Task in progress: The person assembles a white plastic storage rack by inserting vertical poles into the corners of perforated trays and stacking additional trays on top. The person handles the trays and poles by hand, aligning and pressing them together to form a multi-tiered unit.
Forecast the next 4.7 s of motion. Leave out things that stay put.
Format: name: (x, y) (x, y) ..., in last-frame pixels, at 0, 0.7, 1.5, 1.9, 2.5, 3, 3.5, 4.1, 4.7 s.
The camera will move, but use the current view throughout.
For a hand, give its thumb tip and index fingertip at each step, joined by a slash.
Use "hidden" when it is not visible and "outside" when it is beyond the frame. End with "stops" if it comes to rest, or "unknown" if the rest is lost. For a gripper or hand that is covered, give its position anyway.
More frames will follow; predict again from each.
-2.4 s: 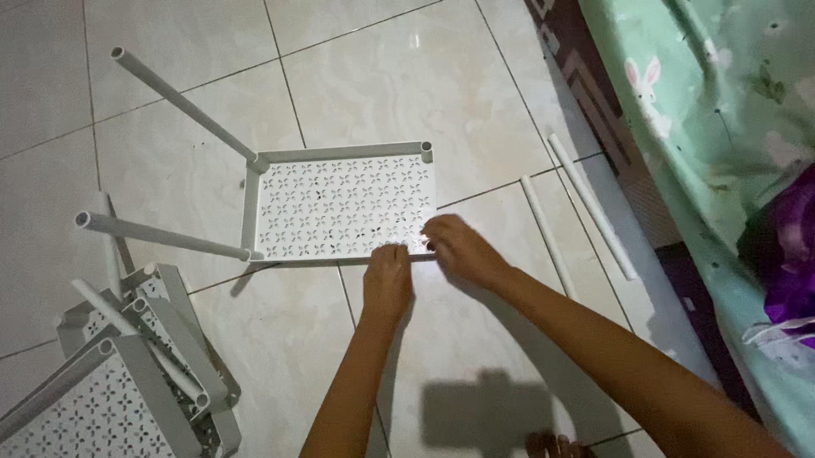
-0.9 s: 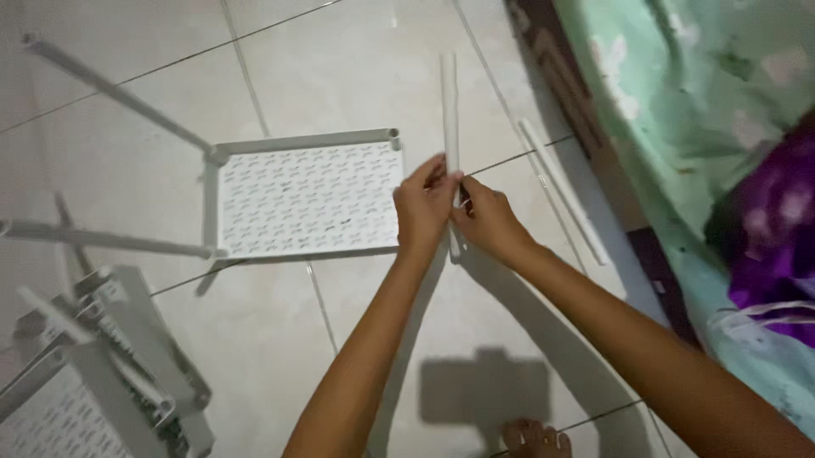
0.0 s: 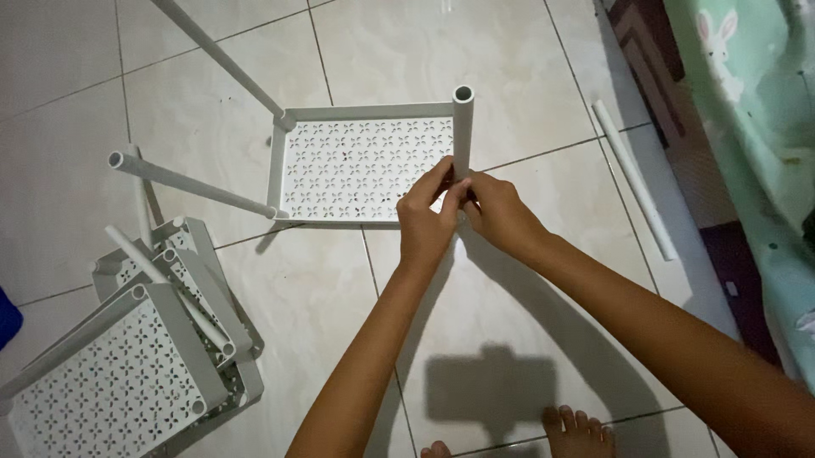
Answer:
white perforated plastic tray: (369, 167) (366, 162) (338, 158) (308, 154) (352, 133) (404, 144) (397, 149) (397, 150) (397, 155)
white plastic pole: (461, 150) (471, 180) (387, 204) (329, 203) (311, 203) (303, 210) (305, 219) stops
left hand: (464, 183)/(454, 158) (461, 210)/(463, 185) (411, 219)/(398, 203) (403, 236)/(388, 208) (385, 221)/(387, 220) (383, 243)/(384, 244) (413, 242)/(416, 243) (407, 241)/(410, 243) (407, 246)/(408, 246)
right hand: (460, 197)/(456, 189) (465, 215)/(464, 210) (431, 212)/(428, 212) (409, 169)/(389, 157) (423, 199)/(424, 199) (430, 242)/(432, 241) (428, 242)/(434, 237) (452, 242)/(453, 234) (451, 246)/(449, 234)

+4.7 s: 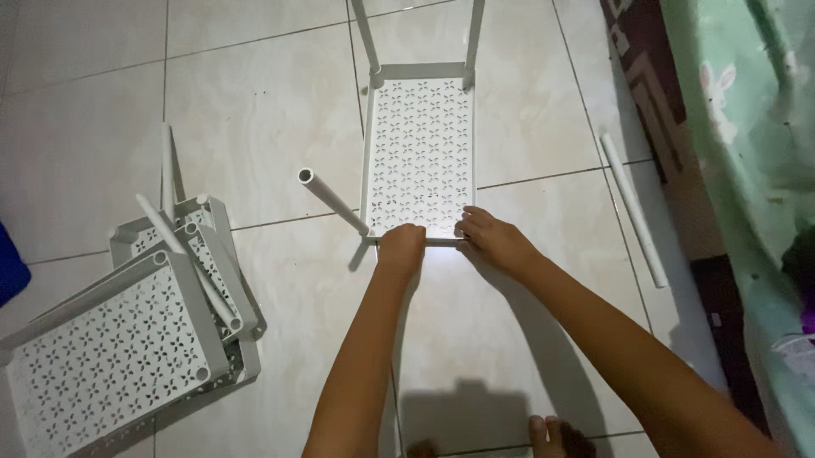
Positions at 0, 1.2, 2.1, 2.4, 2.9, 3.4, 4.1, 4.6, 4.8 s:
white plastic pole: (633, 210) (606, 205) (500, 93) (480, 109) (485, 132) (479, 150) (496, 182) (498, 189) (502, 191)
left hand: (415, 243)/(417, 244) (604, 226)/(627, 209) (509, 141)/(499, 118) (477, 157)/(471, 133) (479, 186)/(474, 165) (483, 191)/(474, 176) (478, 206)/(482, 191) (484, 209)/(481, 192) (478, 215)/(479, 195)
right hand: (461, 246)/(461, 233) (630, 246)/(638, 235) (502, 170)/(506, 157) (473, 179)/(478, 167) (472, 205)/(474, 190) (477, 214)/(474, 201) (474, 228)/(471, 207) (475, 226)/(476, 215) (479, 223)/(476, 217)

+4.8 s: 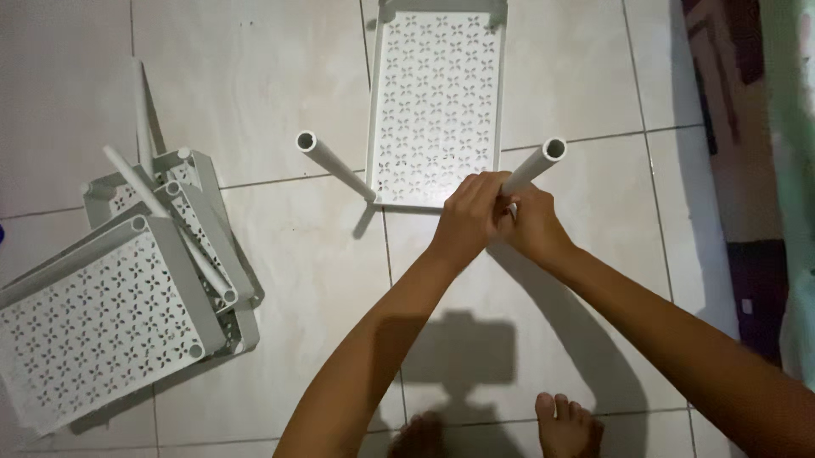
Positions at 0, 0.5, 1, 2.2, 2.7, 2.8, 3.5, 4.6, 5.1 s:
white perforated plastic tray: (438, 106) (438, 106) (438, 106) (439, 121) (430, 129) (435, 127) (437, 133) (427, 133) (430, 135)
white plastic pole: (339, 169) (339, 169) (339, 169) (346, 175) (489, 203) (508, 196) (547, 169) (579, 111) (579, 111)
white plastic pole: (528, 172) (519, 172) (516, 176) (514, 176) (588, 74) (594, 60) (585, 26) outside outside
left hand: (502, 203)/(506, 181) (501, 201)/(505, 182) (507, 207)/(504, 187) (376, 203)/(360, 186) (479, 226)/(469, 221) (490, 223)/(483, 221) (395, 190)/(398, 174) (389, 200)/(389, 167) (419, 206)/(388, 165)
right hand: (501, 209)/(499, 202) (491, 212)/(494, 201) (489, 214)/(491, 203) (487, 213)/(491, 207) (532, 175)/(561, 139) (528, 191)/(548, 150) (506, 197)/(526, 182) (479, 196)/(488, 153) (474, 202)/(492, 156)

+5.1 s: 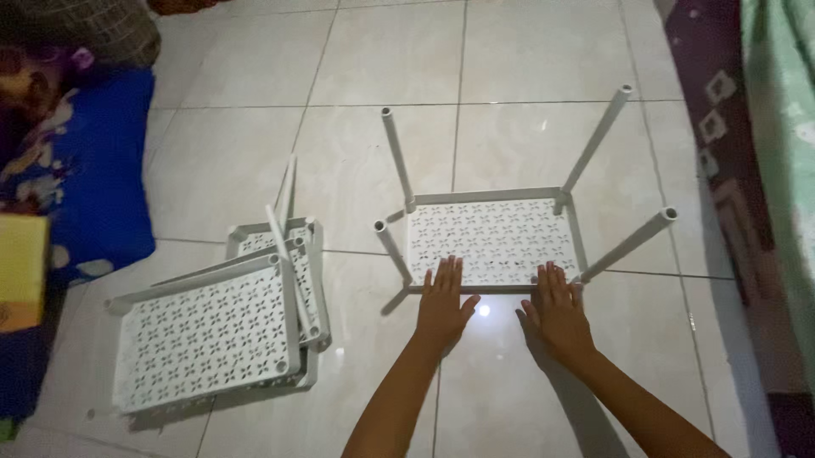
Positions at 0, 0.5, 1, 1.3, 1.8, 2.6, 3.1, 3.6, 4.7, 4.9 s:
white perforated plastic tray: (492, 242) (502, 267) stops
white perforated plastic tray: (204, 336) (204, 336) (204, 336) (217, 345) (228, 339) (200, 273) (303, 206) (466, 162) (536, 182) (537, 183)
left hand: (478, 297)/(458, 259) (391, 331)/(388, 300) (166, 343)/(113, 322) (157, 360)/(103, 345) (132, 389)/(112, 373) (77, 337)/(49, 323) (151, 261)/(133, 245) (300, 192)/(292, 177) (393, 206)/(388, 193) (393, 206)/(388, 193)
right hand: (524, 303)/(543, 268) (406, 343)/(401, 303) (275, 323)/(284, 270) (269, 324)/(280, 264) (304, 315)/(309, 280) (317, 237)/(336, 223) (449, 180)/(465, 173) (623, 150)/(636, 146) (668, 168)/(670, 154) (670, 170)/(671, 157)

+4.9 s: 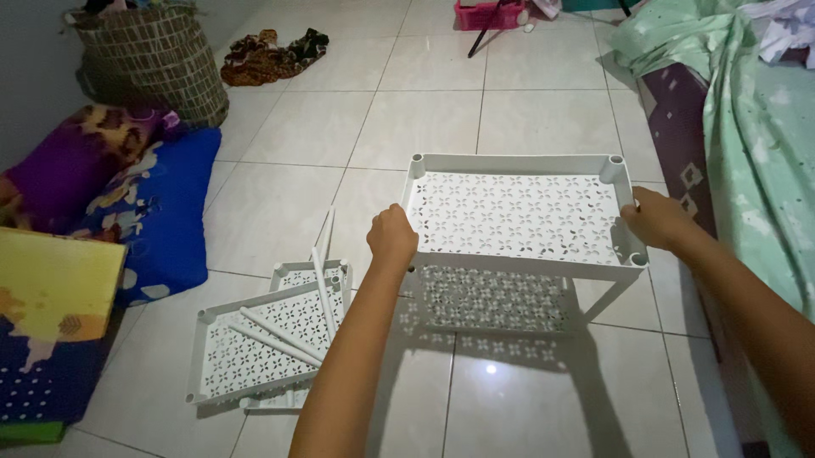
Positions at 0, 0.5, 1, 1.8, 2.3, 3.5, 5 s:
left hand: (403, 231)/(399, 221) (406, 234)/(402, 222) (411, 243)/(403, 233) (408, 224)/(406, 238) (415, 236)/(413, 248) (412, 234)/(402, 224) (403, 235)/(391, 196)
right hand: (626, 210)/(628, 201) (627, 211)/(630, 200) (627, 207)/(628, 201) (636, 209)/(629, 194) (643, 204)/(634, 185) (637, 205)/(627, 210) (625, 219)/(613, 216)

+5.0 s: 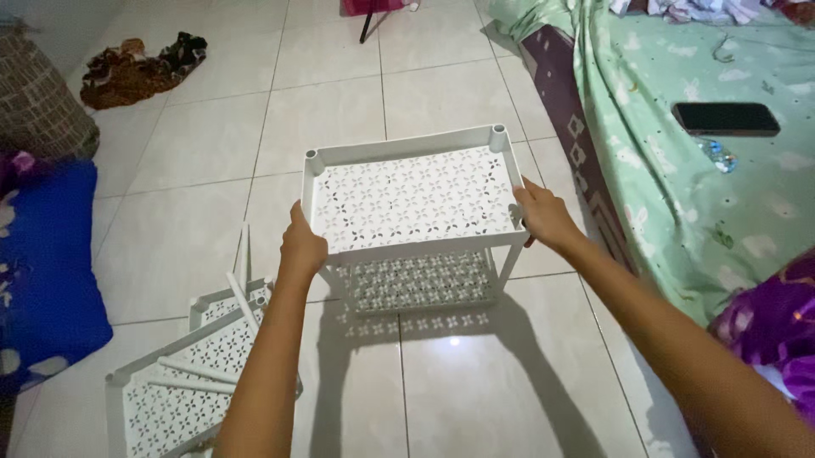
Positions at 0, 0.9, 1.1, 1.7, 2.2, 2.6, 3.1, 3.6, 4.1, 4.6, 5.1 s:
left hand: (315, 242)/(295, 202) (317, 238)/(297, 200) (317, 237)/(299, 199) (316, 238)/(300, 192) (317, 242)/(298, 194) (316, 239)/(300, 191) (316, 241)/(296, 192) (317, 239)/(300, 194) (321, 228)/(304, 194) (307, 215)/(307, 210) (308, 192)/(288, 177)
right hand: (519, 189)/(510, 187) (518, 201)/(512, 214) (514, 203)/(512, 216) (520, 203)/(503, 221) (519, 199)/(505, 217) (517, 203)/(507, 215) (516, 199)/(512, 220) (513, 202)/(505, 217) (524, 204)/(517, 221) (520, 205)/(506, 221) (503, 186)/(513, 151)

